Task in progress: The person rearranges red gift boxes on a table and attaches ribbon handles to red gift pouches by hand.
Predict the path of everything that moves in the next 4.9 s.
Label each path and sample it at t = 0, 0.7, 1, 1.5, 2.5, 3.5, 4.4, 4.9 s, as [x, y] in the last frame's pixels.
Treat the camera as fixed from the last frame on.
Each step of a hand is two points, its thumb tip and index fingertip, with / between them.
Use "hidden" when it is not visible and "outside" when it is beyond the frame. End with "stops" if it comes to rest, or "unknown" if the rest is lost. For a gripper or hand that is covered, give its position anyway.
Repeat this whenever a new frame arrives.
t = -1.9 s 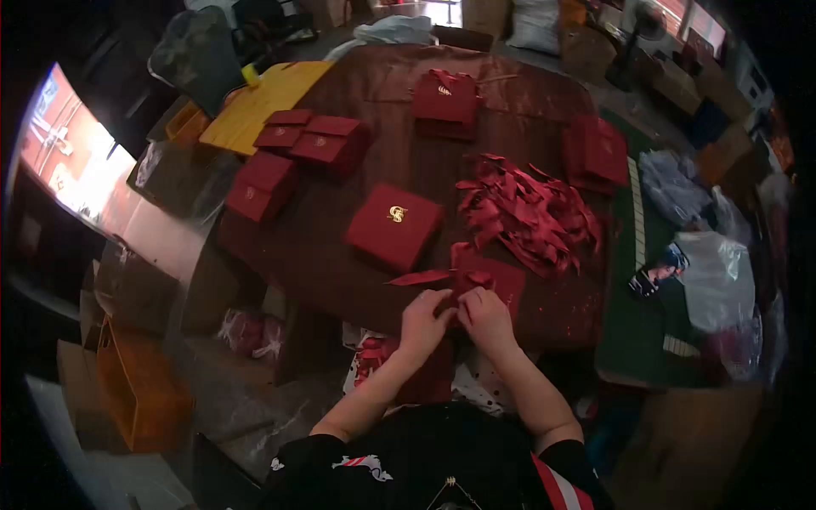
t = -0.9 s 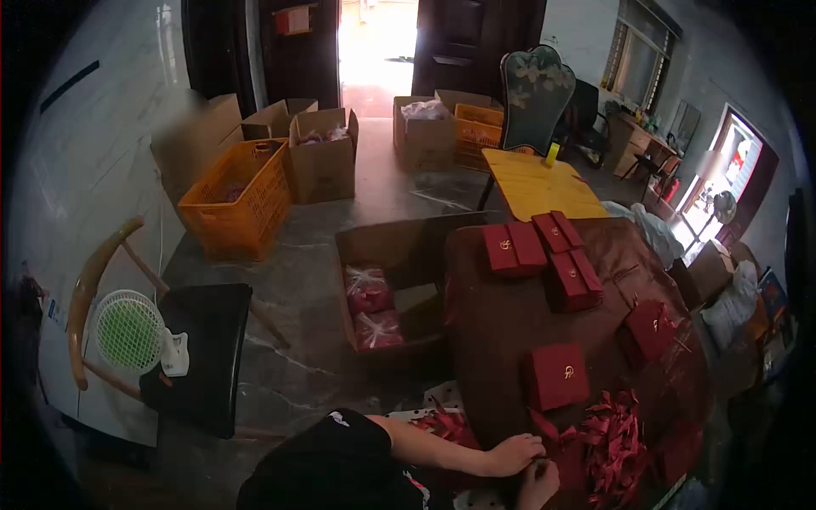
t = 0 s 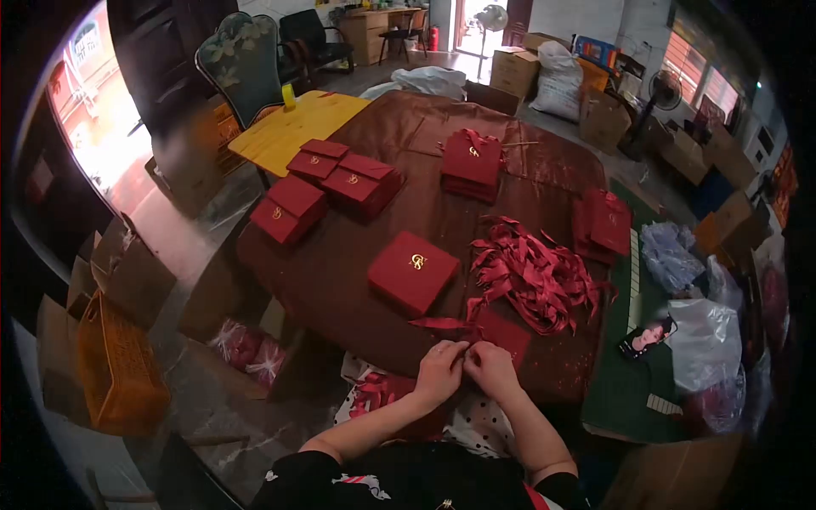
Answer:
red gift pouch with gold logo: [500, 340] [494, 331] [492, 332] [483, 335] [472, 370] [416, 421] stops
red gift pouch with gold logo: [413, 268] [413, 268] [413, 268] [413, 268] [413, 268] [415, 272] [466, 337] [476, 348]
red satin ribbon: [451, 324] [456, 320] [455, 321] [454, 325] [444, 339] [366, 419] hidden hidden
red satin ribbon: hidden hidden hidden hidden hidden [515, 313] [519, 360] [510, 339]
left hand: [462, 358]/[466, 343] [464, 355]/[469, 333] [458, 353]/[463, 337] [460, 353]/[460, 350] [439, 398]/[455, 383] [427, 321]/[436, 290] [456, 388]/[446, 360] [469, 342]/[462, 309]
right hand: [466, 359]/[471, 355] [476, 349]/[481, 340] [473, 350]/[484, 342] [480, 348]/[497, 335] [469, 377]/[474, 363] [485, 344]/[486, 336] [556, 352]/[558, 340] [497, 344]/[504, 343]

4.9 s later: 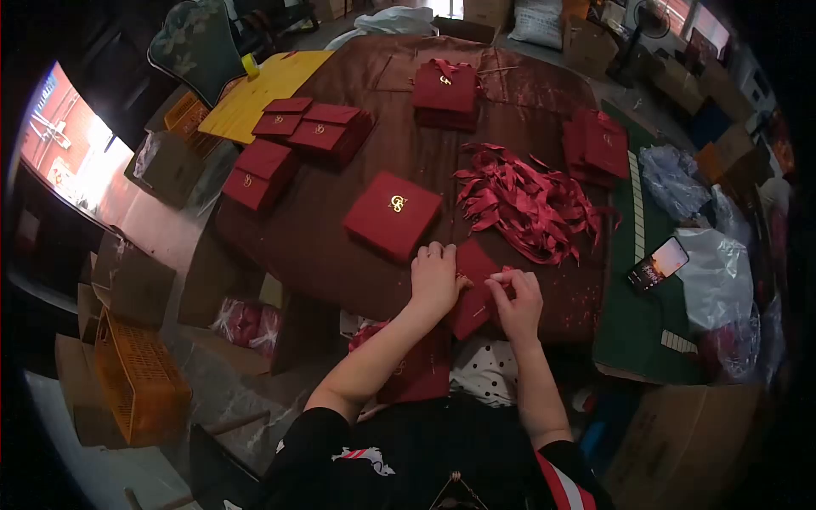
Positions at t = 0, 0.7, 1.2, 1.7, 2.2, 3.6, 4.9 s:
red gift pouch with gold logo: [471, 288] [468, 296] [478, 292] [481, 305] [485, 306] [510, 289] [502, 275]
red satin ribbon: [505, 275] [520, 292] [529, 308] [548, 309] [552, 308] [505, 273] [472, 257]
left hand: [463, 282]/[450, 247] [457, 281]/[450, 264] [459, 293]/[454, 273] [461, 299]/[457, 274] [456, 282]/[460, 272] [483, 318]/[478, 295] [462, 298]/[458, 279]
right hand: [491, 282]/[498, 281] [471, 276]/[477, 274] [469, 280]/[475, 280] [467, 285]/[474, 283] [472, 285]/[481, 279] [549, 275]/[556, 281] [474, 291]/[478, 286]

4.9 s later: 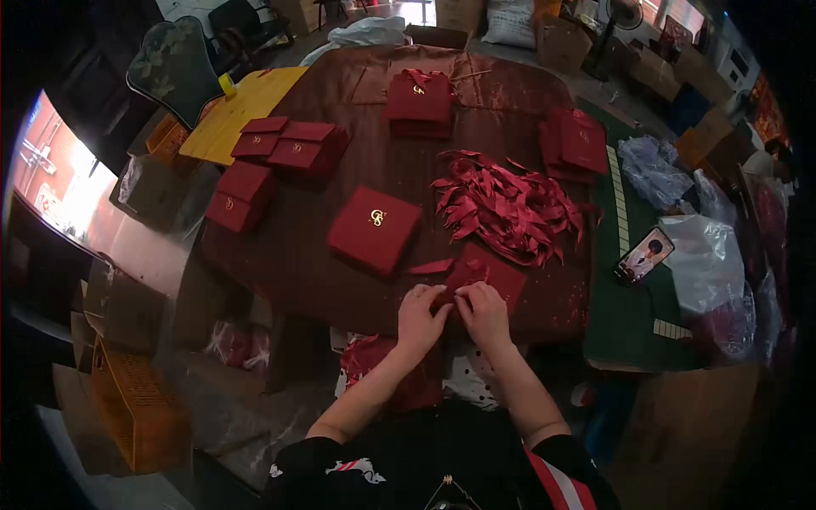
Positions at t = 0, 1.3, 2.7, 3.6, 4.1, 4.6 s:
red gift pouch with gold logo: [485, 282] [473, 276] [468, 286] [418, 382] stops
red gift pouch with gold logo: [375, 226] [375, 226] [375, 226] [469, 299] stops
red satin ribbon: [453, 266] [439, 277] [423, 284] [361, 382] hidden hidden
red satin ribbon: hidden hidden [463, 224] [508, 255] [465, 288] [457, 282]
left hand: [448, 307]/[442, 288] [442, 314]/[443, 293] [448, 327]/[465, 308] [453, 267]/[443, 250] [450, 303]/[433, 277] [450, 301]/[439, 274]
right hand: [459, 299]/[462, 293] [458, 300]/[461, 292] [467, 244]/[462, 229] [512, 269]/[521, 258] [463, 287]/[468, 285] [458, 286]/[464, 285]

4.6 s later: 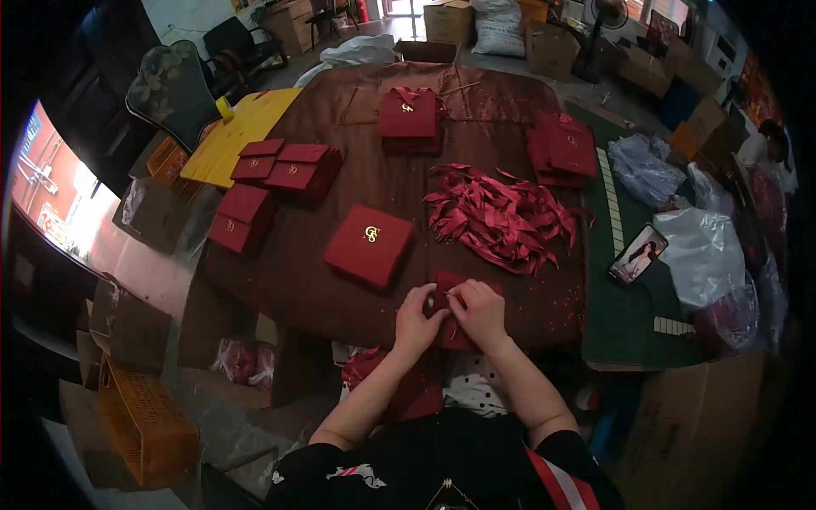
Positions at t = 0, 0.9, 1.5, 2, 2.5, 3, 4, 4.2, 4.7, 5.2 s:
red gift pouch with gold logo: [462, 311] [466, 313] [467, 318] [470, 319] [470, 316] [468, 318] [476, 311] [474, 309] [483, 305] [481, 301]
red satin ribbon: [450, 292] [447, 295] [448, 297] [449, 297] [430, 292] [430, 296] [451, 277] stops
left hand: [445, 311]/[433, 286] [442, 310]/[436, 287] [436, 305]/[441, 292] [441, 295]/[443, 288] [405, 291]/[405, 293] [387, 303]/[388, 303] [448, 324]/[453, 301] [447, 323]/[443, 301] [448, 323]/[436, 309] [446, 335]/[437, 317]
right hand: [451, 296]/[457, 294] [448, 303]/[452, 300] [452, 301]/[460, 295] [452, 302]/[457, 299] [471, 308]/[482, 278] [470, 309]/[480, 284] [482, 315]/[477, 306] [480, 313]/[477, 304] [471, 314]/[471, 306] [460, 322]/[463, 318]

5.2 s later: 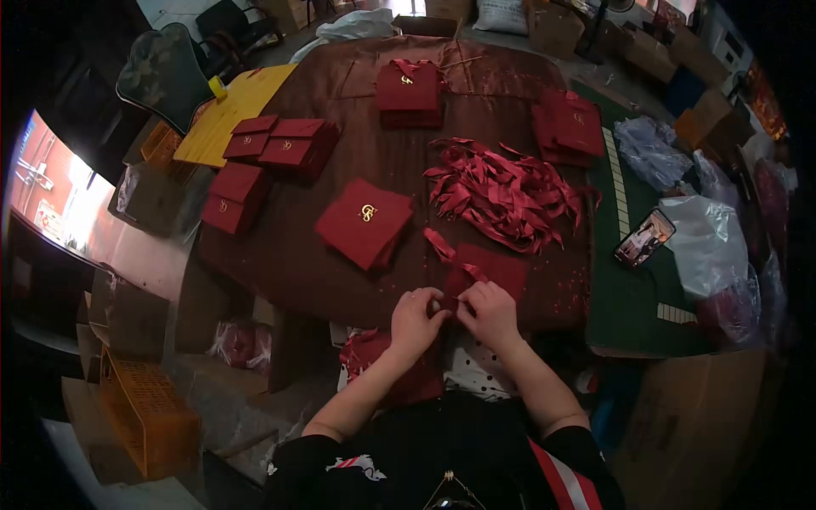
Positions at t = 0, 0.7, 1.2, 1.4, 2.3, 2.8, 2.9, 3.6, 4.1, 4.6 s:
red gift pouch with gold logo: [485, 280] [488, 286] [485, 280] [488, 286] [491, 290] [462, 334] [433, 362] [400, 372] [393, 385] [412, 383]
red satin ribbon: [451, 258] [454, 261] [450, 260] [452, 254] [456, 280] [418, 297] [384, 338] [352, 356] [353, 362] [368, 357]
left hand: [447, 316]/[438, 298] [447, 315]/[443, 298] [444, 310]/[447, 295] [438, 302]/[445, 288] [384, 318]/[375, 288] [439, 372]/[455, 359] [411, 393]/[428, 383] [388, 408]/[396, 392] [383, 394]/[345, 361] [397, 384]/[368, 355]
right hand: [462, 303]/[466, 299] [454, 314]/[462, 308] [455, 307]/[459, 302] [459, 303]/[462, 297] [482, 290]/[487, 278] [481, 299]/[477, 294] [464, 312]/[463, 306] [409, 361]/[425, 320] [404, 365]/[414, 339] [430, 361]/[442, 329]

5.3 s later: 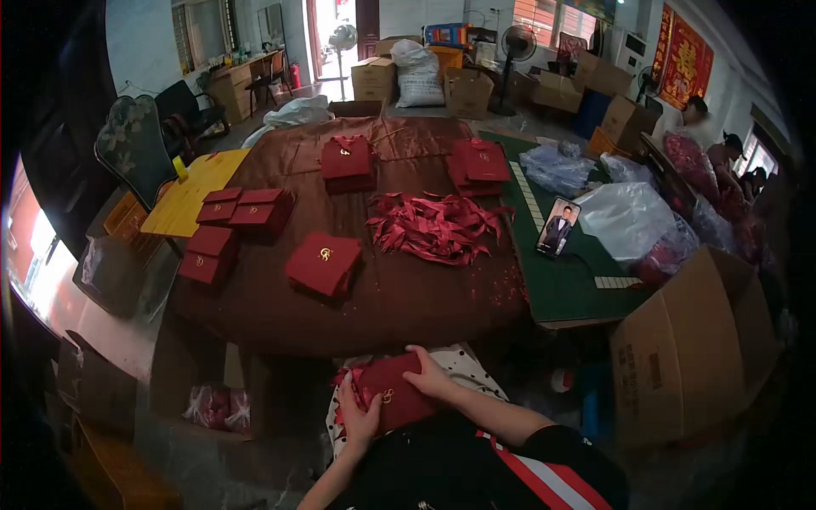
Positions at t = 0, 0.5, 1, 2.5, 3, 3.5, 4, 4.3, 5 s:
red gift pouch with gold logo: [395, 390] [415, 380] [415, 382] [415, 382] [415, 382] hidden hidden hidden hidden
red gift pouch with gold logo: [324, 261] [324, 261] [323, 260] [398, 310] [400, 340] [408, 349] [413, 352] stops
red satin ribbon: [347, 380] [364, 364] [369, 382] [369, 382] hidden hidden hidden hidden hidden
red satin ribbon: hidden hidden [402, 236] [462, 233] [455, 308] [455, 310] [458, 312] [458, 315] [459, 320]
left hand: [378, 397]/[348, 373] [401, 388]/[374, 353] [350, 302]/[336, 270] [397, 300]/[385, 272] [388, 326]/[373, 313] [393, 338]/[381, 320] [395, 342]/[384, 326] [395, 345]/[383, 329] [394, 351]/[386, 335]
right hand: [401, 375]/[407, 348] [431, 366]/[439, 346] [406, 244]/[398, 237] [463, 228]/[469, 224] [393, 313]/[397, 308] [395, 329]/[400, 324] [397, 333]/[399, 327] [397, 334]/[399, 328] [394, 346]/[396, 338]

